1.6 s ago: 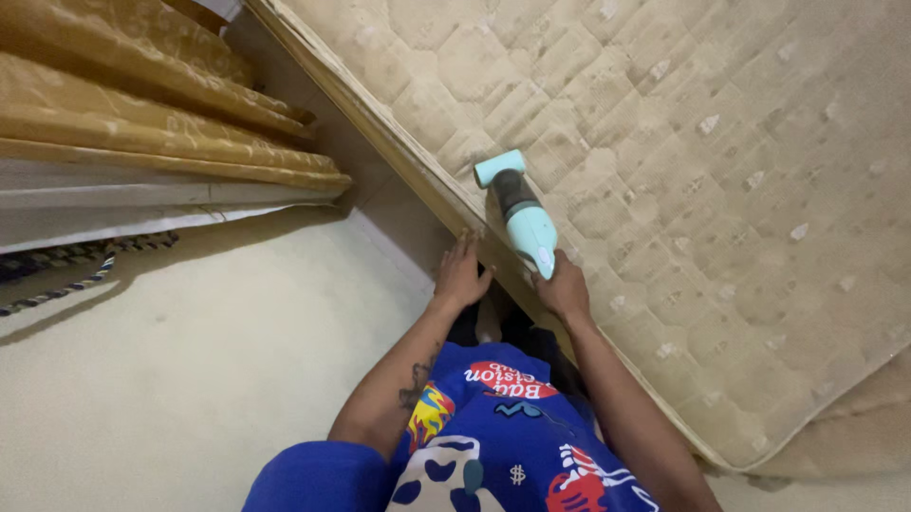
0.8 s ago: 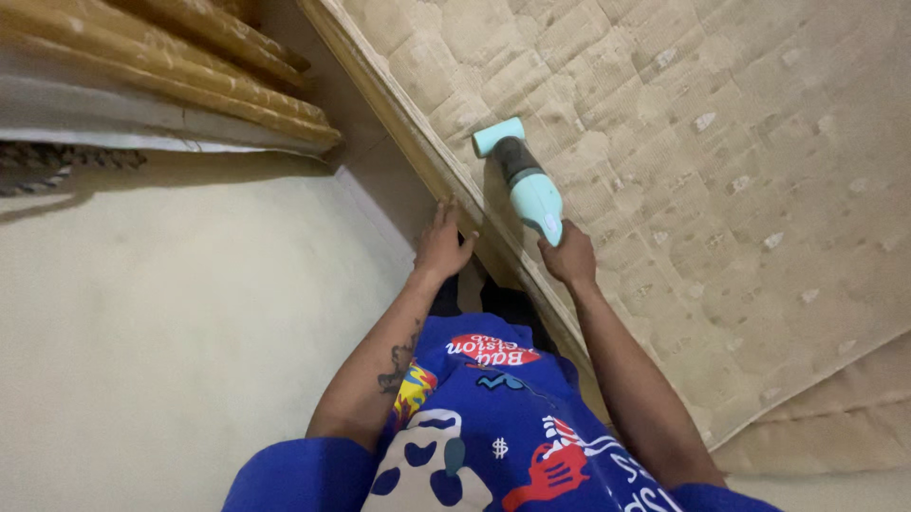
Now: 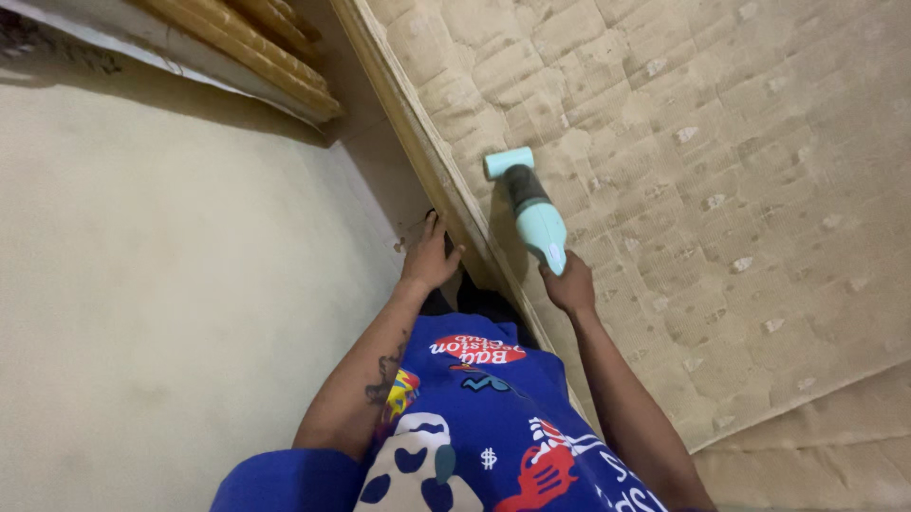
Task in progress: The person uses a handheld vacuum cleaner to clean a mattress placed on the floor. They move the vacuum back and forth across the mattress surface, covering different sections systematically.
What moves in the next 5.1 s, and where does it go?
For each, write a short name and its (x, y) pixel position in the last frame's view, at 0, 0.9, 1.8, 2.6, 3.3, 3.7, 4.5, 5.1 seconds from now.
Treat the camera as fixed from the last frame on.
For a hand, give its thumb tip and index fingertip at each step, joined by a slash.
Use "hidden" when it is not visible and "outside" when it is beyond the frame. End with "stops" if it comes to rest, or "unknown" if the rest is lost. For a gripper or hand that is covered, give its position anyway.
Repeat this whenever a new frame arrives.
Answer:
light blue handheld vacuum cleaner: (534, 208) (528, 289) (499, 185) (507, 194) (579, 209) (590, 183) (555, 134) (532, 48)
left hand: (461, 249)/(442, 211) (435, 273)/(422, 237) (441, 249)/(427, 215) (391, 213)/(383, 179) (461, 219)/(459, 184) (464, 218)/(459, 187) (460, 133)/(468, 103) (462, 88)/(468, 53)
right hand: (542, 265)/(553, 258) (529, 350)/(540, 344) (501, 248)/(513, 235) (505, 255)/(517, 253) (561, 258)/(584, 264) (575, 236)/(593, 242) (532, 177)/(542, 194) (511, 104)/(523, 118)

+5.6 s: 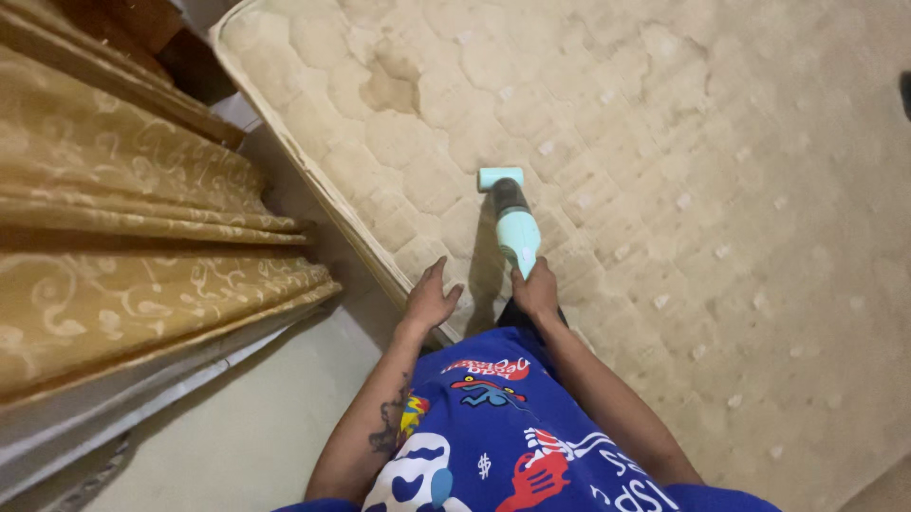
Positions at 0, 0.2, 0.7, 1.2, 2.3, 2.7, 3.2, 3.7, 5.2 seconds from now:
light blue handheld vacuum cleaner: (514, 218) (519, 194) (538, 196) (539, 213) (547, 229) (550, 224) (543, 203) (542, 201) (392, 190)
left hand: (460, 288)/(440, 257) (475, 276)/(454, 246) (498, 265)/(480, 234) (510, 287)/(493, 259) (491, 289)/(475, 263) (480, 294)/(462, 272) (487, 288)/(469, 264) (484, 283)/(464, 261) (411, 277)/(394, 266)
right hand: (515, 268)/(532, 263) (522, 245)/(538, 245) (551, 249)/(561, 242) (541, 257)/(544, 268) (557, 281)/(559, 286) (563, 281)/(565, 288) (553, 258)/(556, 264) (552, 256)/(555, 263) (426, 239)/(436, 244)

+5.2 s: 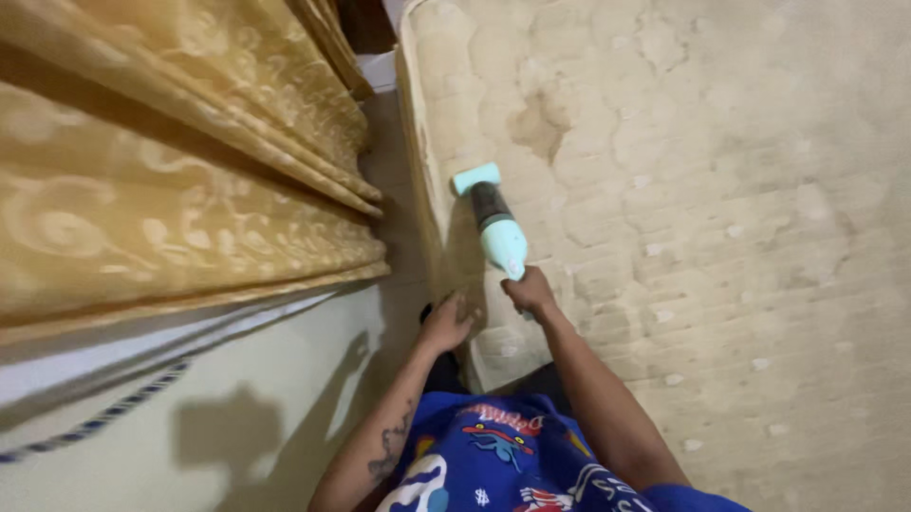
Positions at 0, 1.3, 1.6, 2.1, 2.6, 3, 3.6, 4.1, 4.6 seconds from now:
light blue handheld vacuum cleaner: (497, 225) (464, 196) (453, 162) (454, 127) (456, 118) (451, 113) (442, 67) (435, 29) (438, 16)
left hand: (476, 314)/(462, 292) (411, 234)/(399, 205) (409, 189)/(396, 163) (399, 136)/(384, 109) (403, 137)/(387, 109) (400, 127)/(386, 98) (387, 89)/(378, 62) (388, 63)/(379, 38) (386, 42)/(380, 16)
right hand: (506, 284)/(512, 293) (466, 242)/(488, 242) (454, 212)/(475, 215) (454, 178)/(476, 180) (465, 171)/(483, 167) (453, 164)/(475, 162) (441, 117)/(464, 118) (429, 77)/(453, 83) (428, 65)/(452, 73)

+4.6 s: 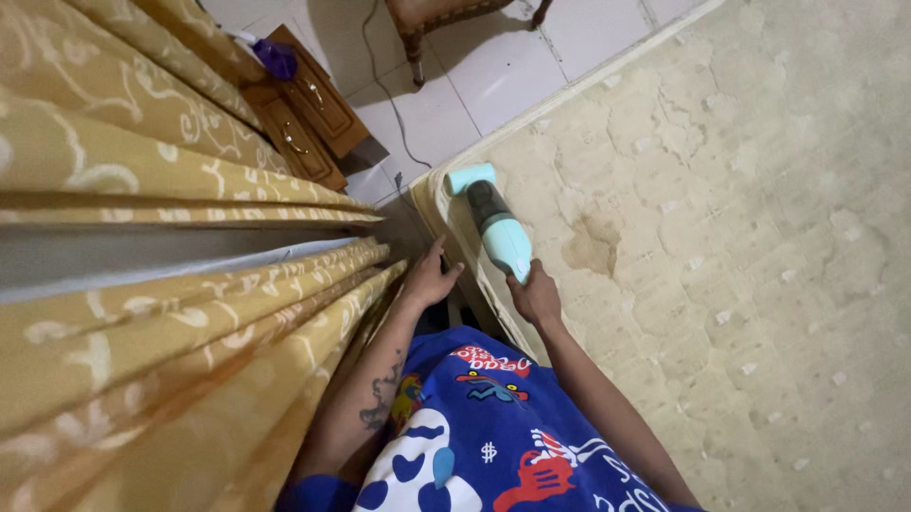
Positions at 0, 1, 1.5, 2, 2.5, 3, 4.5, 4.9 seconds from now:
light blue handheld vacuum cleaner: (498, 223) (511, 223) (516, 192) (524, 187) (544, 212) (565, 182) (561, 217) (583, 259)
left hand: (461, 266)/(439, 234) (444, 252)/(429, 217) (444, 255)/(433, 220) (435, 251)/(424, 215) (467, 245)/(454, 209) (478, 255)/(462, 221) (487, 262)/(470, 229) (496, 270)/(485, 237)
right hand: (509, 277)/(529, 271) (506, 277)/(527, 278) (513, 246)/(543, 229) (519, 241)/(536, 211) (536, 269)/(556, 238) (556, 234)/(575, 203) (560, 270)/(572, 238) (582, 315)/(597, 284)

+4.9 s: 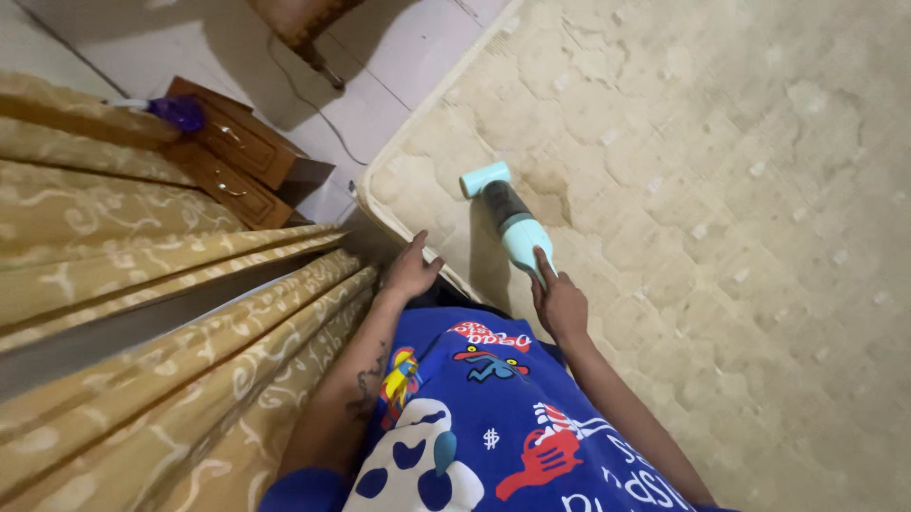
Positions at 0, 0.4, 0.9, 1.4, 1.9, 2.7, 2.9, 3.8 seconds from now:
light blue handheld vacuum cleaner: (518, 225) (543, 210) (517, 216) (500, 174) (497, 160) (501, 148) (514, 128) (506, 127)
left hand: (441, 260)/(423, 230) (454, 249)/(441, 215) (425, 224)/(419, 190) (412, 197)/(409, 161) (391, 194)/(390, 156) (385, 186)/(380, 150) (390, 180)/(383, 141) (391, 187)/(378, 150)
right hand: (534, 281)/(539, 246) (540, 265)/(557, 235) (506, 277)/(526, 242) (480, 229)/(506, 201) (471, 209)/(504, 186) (481, 200)/(511, 173) (495, 182)/(525, 153) (491, 181)/(516, 148)

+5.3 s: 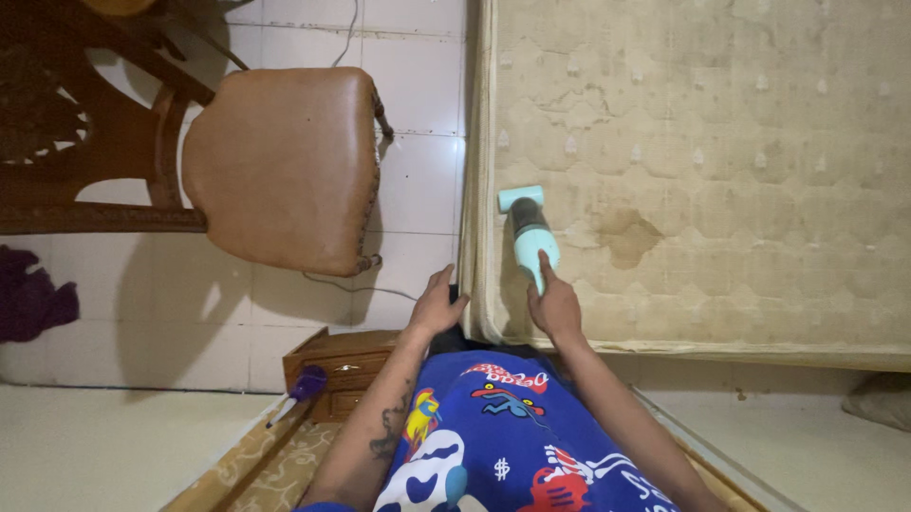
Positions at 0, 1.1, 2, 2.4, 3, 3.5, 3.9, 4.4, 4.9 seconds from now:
light blue handheld vacuum cleaner: (532, 233) (530, 211) (512, 164) (504, 172) (516, 113) (531, 83) (538, 57) (560, 101) (573, 69)
left hand: (466, 296)/(448, 263) (456, 262)/(444, 229) (412, 208)/(408, 179) (401, 202)/(394, 169) (403, 192)/(395, 162) (441, 144)/(432, 115) (462, 128)/(450, 103) (473, 134)/(463, 107) (489, 97)/(485, 68)
right hand: (531, 285)/(543, 248) (526, 264)/(542, 231) (498, 217)/(516, 183) (491, 227)/(510, 192) (506, 165)/(525, 132) (520, 134)/(541, 103) (531, 111)/(549, 75) (551, 158)/(572, 122) (559, 121)/(582, 90)

